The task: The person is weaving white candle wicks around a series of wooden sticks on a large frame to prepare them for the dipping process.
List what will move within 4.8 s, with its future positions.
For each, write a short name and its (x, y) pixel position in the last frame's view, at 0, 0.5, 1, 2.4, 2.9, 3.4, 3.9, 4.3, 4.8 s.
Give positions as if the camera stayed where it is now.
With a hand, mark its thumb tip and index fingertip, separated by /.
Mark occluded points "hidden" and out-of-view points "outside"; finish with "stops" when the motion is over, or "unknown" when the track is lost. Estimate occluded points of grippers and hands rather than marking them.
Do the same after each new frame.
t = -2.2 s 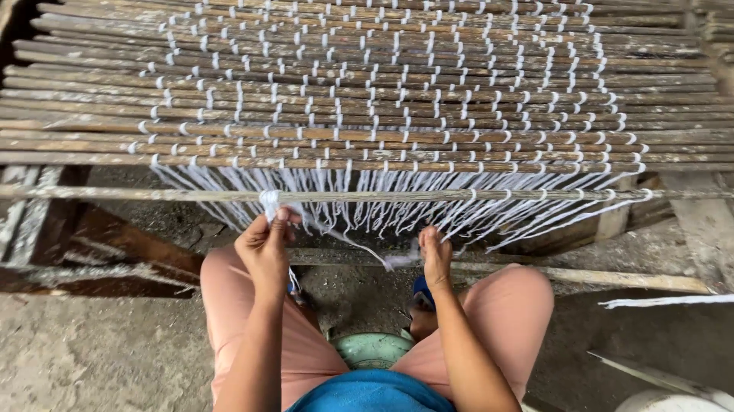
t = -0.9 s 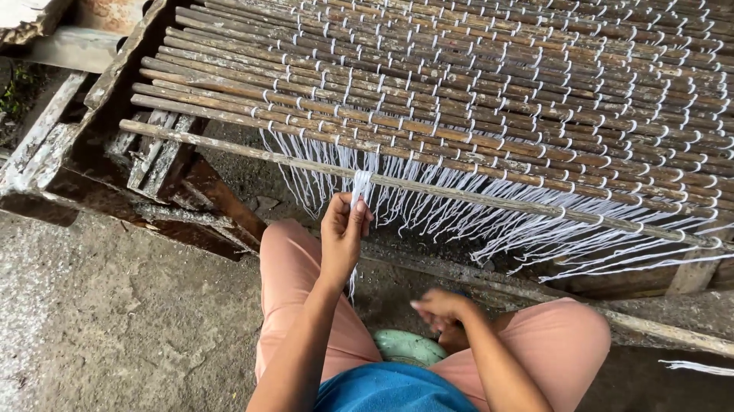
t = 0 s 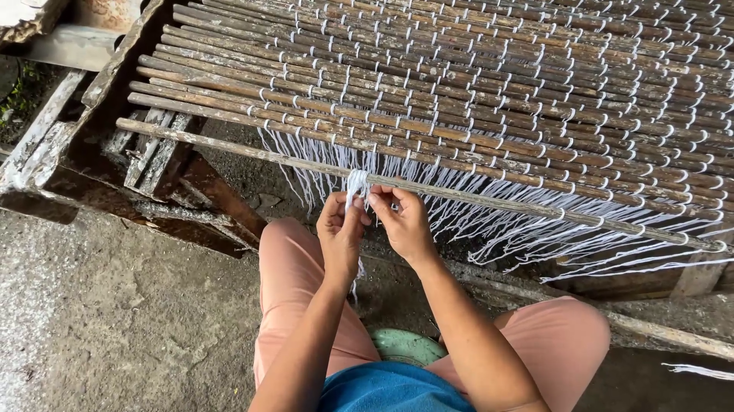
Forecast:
bundle of white wicks: (357, 189) (356, 187) (353, 184) (352, 185) (356, 190) (354, 192) (329, 186) (327, 181) (328, 180)
left hand: (358, 199)/(362, 201) (361, 198)/(366, 202) (355, 193)/(358, 189) (357, 195)/(360, 192) (369, 201)/(371, 205) (360, 203)/(357, 209) (359, 199)/(355, 201) (324, 190)/(346, 196) (326, 189)/(347, 195)
right hand: (370, 196)/(370, 195) (371, 205)/(377, 185) (416, 190)/(412, 182) (409, 290)/(425, 291) (371, 190)/(368, 181) (369, 193)/(370, 194) (365, 204)/(369, 172) (406, 196)/(397, 190) (445, 192)/(416, 208)

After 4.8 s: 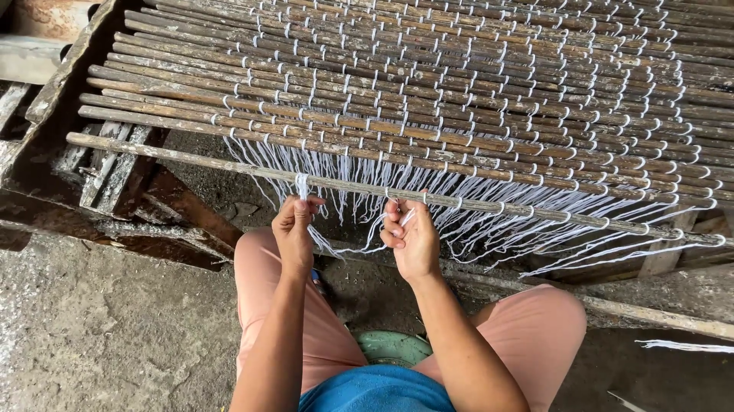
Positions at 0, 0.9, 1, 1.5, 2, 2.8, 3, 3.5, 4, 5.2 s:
bundle of white wicks: (302, 188) (306, 186) (307, 185) (309, 187) (295, 189) (275, 187) (261, 183) (266, 183) (266, 184) (268, 190)
left hand: (300, 197)/(323, 202) (302, 194)/(318, 191) (301, 197)/(316, 194) (302, 203)/(306, 204) (286, 201)/(295, 202) (258, 194)/(266, 192) (256, 192)/(264, 192) (265, 196)/(272, 196) (252, 200)/(269, 197) (266, 207)/(268, 209)
right hand: (420, 193)/(392, 210) (382, 247)/(379, 249) (373, 259)/(374, 262) (301, 201)/(302, 197) (332, 197)/(325, 193) (322, 193)/(311, 200) (340, 196)/(323, 202) (351, 189)/(325, 217) (360, 312)/(374, 312) (271, 188)/(274, 189)

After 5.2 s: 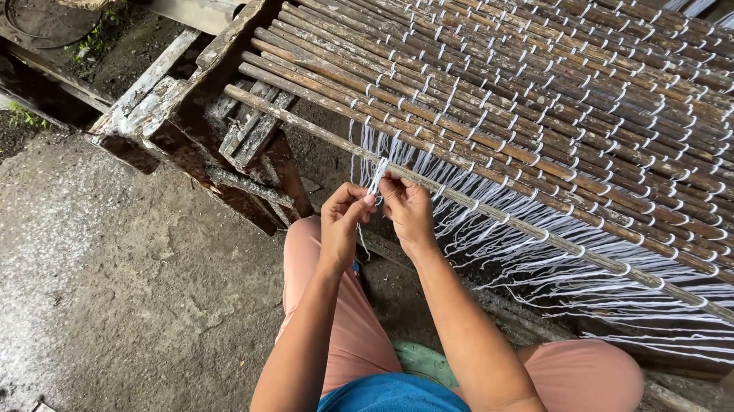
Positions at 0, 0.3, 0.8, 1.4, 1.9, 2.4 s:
bundle of white wicks: (377, 179) (379, 176) (366, 168) (366, 166) stops
left hand: (372, 195)/(372, 197) (380, 190)/(380, 187) (354, 164)/(356, 167) (358, 177)/(368, 182) stops
right hand: (380, 178)/(381, 179) (386, 181)/(379, 182) (407, 189)/(405, 184) (389, 195)/(369, 198) (377, 221)/(367, 233) (372, 268)/(376, 272)

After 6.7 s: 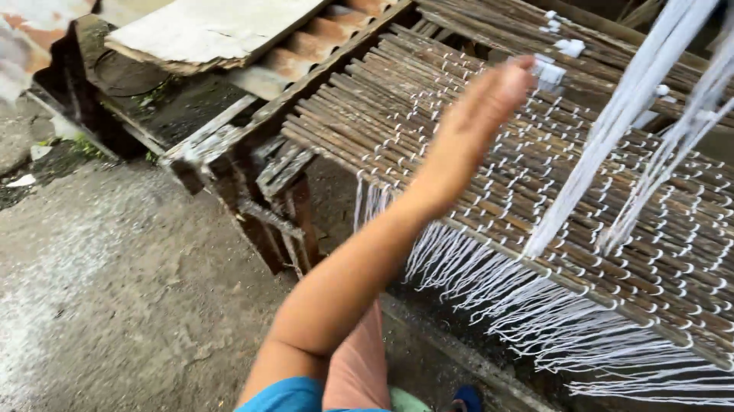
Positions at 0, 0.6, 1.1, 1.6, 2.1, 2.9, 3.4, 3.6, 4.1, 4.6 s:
brown wooden stick: hidden (474, 247) (468, 253) (516, 284) (524, 292) (490, 286) stops
bundle of white wicks: hidden (453, 270) (424, 276) (420, 252) (469, 285) (444, 275) (468, 283) (467, 281) (465, 279) (441, 269)
left hand: (517, 85)/(533, 61) (459, 232)/(499, 239) (439, 240)/(458, 237) (426, 233)/(433, 242) (480, 288)/(472, 311) (450, 290)/(448, 274) (475, 298)/(469, 296) (472, 294)/(468, 293) (468, 293)/(466, 295) (443, 279)/(447, 284)

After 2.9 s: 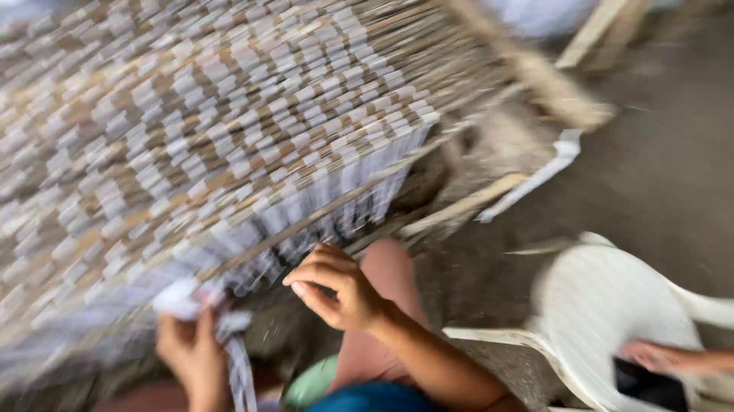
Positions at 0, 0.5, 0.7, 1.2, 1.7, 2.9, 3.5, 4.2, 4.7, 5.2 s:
brown wooden stick: (229, 263) (205, 282) stops
bundle of white wicks: (189, 303) (193, 304) (190, 304) (188, 304) (169, 314) (174, 314) (196, 301) (174, 311) (165, 314) (173, 312)
left hand: (211, 304)/(192, 297) (215, 305)/(210, 310) (208, 308)/(205, 309) (204, 310)/(208, 311) (184, 317)/(193, 314) (189, 314)/(197, 318) (203, 314)/(205, 317) (188, 315)/(181, 312) (189, 311)/(199, 320) (208, 309)/(208, 299)
right hand: (293, 286)/(285, 286) (224, 288)/(221, 279) (261, 265)/(255, 262) (236, 266)/(235, 261) (304, 237)/(293, 259) (422, 170)/(402, 184) (218, 309)/(213, 291) (217, 274)/(199, 270) (302, 227)/(294, 233) (226, 290)/(223, 294)

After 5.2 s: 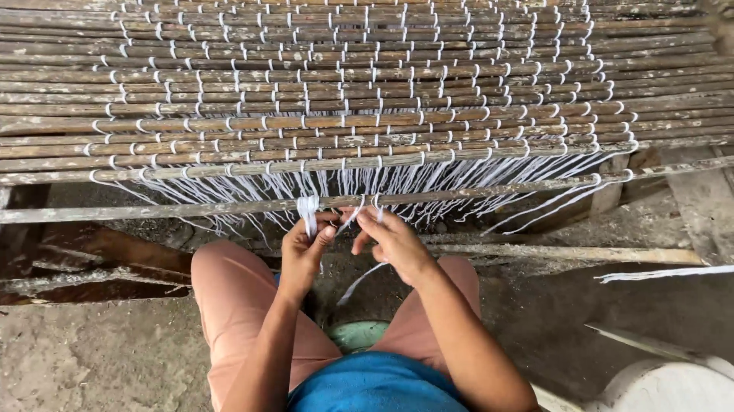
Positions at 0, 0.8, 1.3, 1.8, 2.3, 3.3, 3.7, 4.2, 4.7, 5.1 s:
left hand: (334, 225)/(336, 217) (317, 221)/(328, 222) (306, 233)/(317, 235) (305, 223)/(316, 222) (309, 221)/(321, 223) (308, 219)/(318, 221) (309, 213)/(321, 216) (307, 215)/(316, 221) stops
right hand: (357, 217)/(349, 219) (522, 196)/(522, 202) (531, 204)/(493, 209) (354, 286)/(363, 294) (317, 214)/(314, 210) (370, 206)/(366, 202) (349, 222)/(346, 212) (358, 218)/(345, 220) (347, 243)/(341, 236) (344, 262)/(338, 262)

